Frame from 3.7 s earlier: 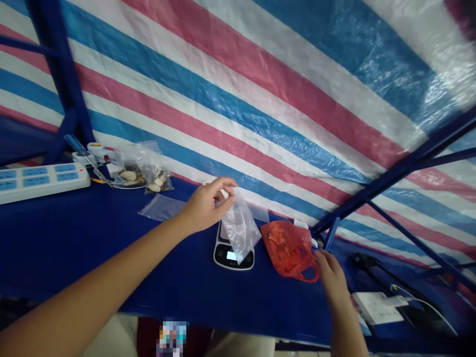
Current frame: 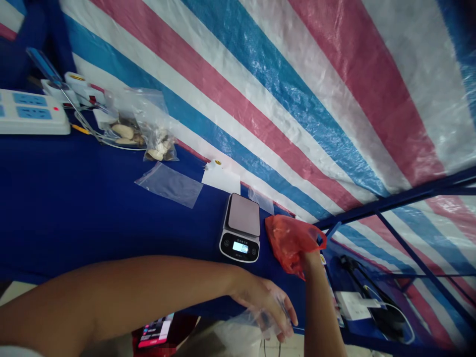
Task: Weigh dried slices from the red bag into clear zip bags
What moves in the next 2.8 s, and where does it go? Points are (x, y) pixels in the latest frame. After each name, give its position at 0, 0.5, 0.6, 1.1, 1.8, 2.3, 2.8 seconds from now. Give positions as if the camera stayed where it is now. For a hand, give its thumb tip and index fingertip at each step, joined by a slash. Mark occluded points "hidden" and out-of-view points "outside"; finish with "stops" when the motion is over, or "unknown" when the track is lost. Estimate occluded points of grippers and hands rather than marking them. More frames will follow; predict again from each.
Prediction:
clear zip bag: (249, 325) (245, 324) (248, 322) (252, 320) (260, 314) (257, 315) (253, 319)
red plastic bag: hidden hidden hidden (291, 241) (300, 246) stops
handful of dried slices: hidden hidden hidden hidden (289, 282) (259, 323) (257, 327)
left hand: (280, 346)/(293, 326) (293, 340)/(293, 321) (293, 336)/(292, 319) (300, 325)/(295, 307) (303, 326)/(297, 303) (297, 326)/(301, 298) (295, 336)/(302, 313)

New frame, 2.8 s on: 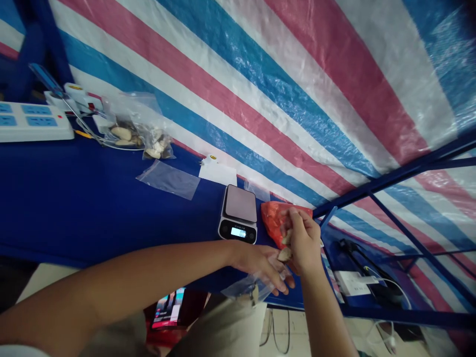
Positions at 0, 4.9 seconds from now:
handful of dried slices: (253, 294) (240, 294)
left hand: (285, 295)/(294, 281) (267, 270)/(274, 260)

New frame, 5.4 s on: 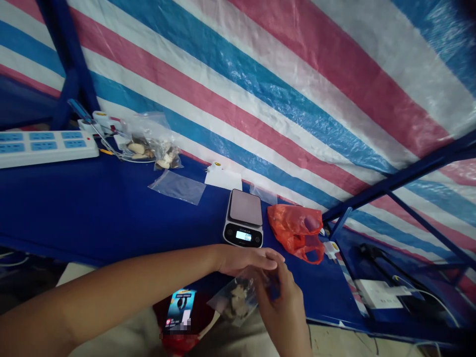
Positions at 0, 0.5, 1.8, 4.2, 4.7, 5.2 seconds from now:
clear zip bag: (238, 297) (263, 270) (254, 214) (248, 210) stops
handful of dried slices: (239, 300) (254, 271) (247, 208) (245, 202) stops
left hand: (277, 268)/(285, 265) (259, 277)/(277, 261) (242, 210)/(247, 208) (223, 191)/(224, 191) stops
right hand: (261, 275)/(267, 252) (290, 258)/(295, 251) (268, 244)/(268, 241) (302, 212)/(299, 217) (299, 218)/(297, 218) (308, 225)/(312, 238)

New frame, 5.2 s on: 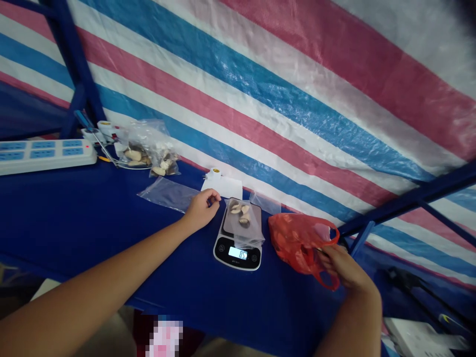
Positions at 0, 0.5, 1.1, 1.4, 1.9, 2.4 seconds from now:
single long dried slice: hidden (278, 249) (258, 242) (258, 232) (243, 223) (243, 225)
left hand: (216, 202)/(219, 201) (216, 202)/(219, 201) (223, 208)/(228, 210) (222, 208)/(227, 210) (220, 205)/(224, 207) (219, 200)/(209, 206)
right hand: (317, 244)/(322, 260) (285, 250)/(272, 247) (256, 241)/(255, 248) (260, 226)/(256, 232) (260, 222)/(259, 224) (318, 238)/(314, 251)

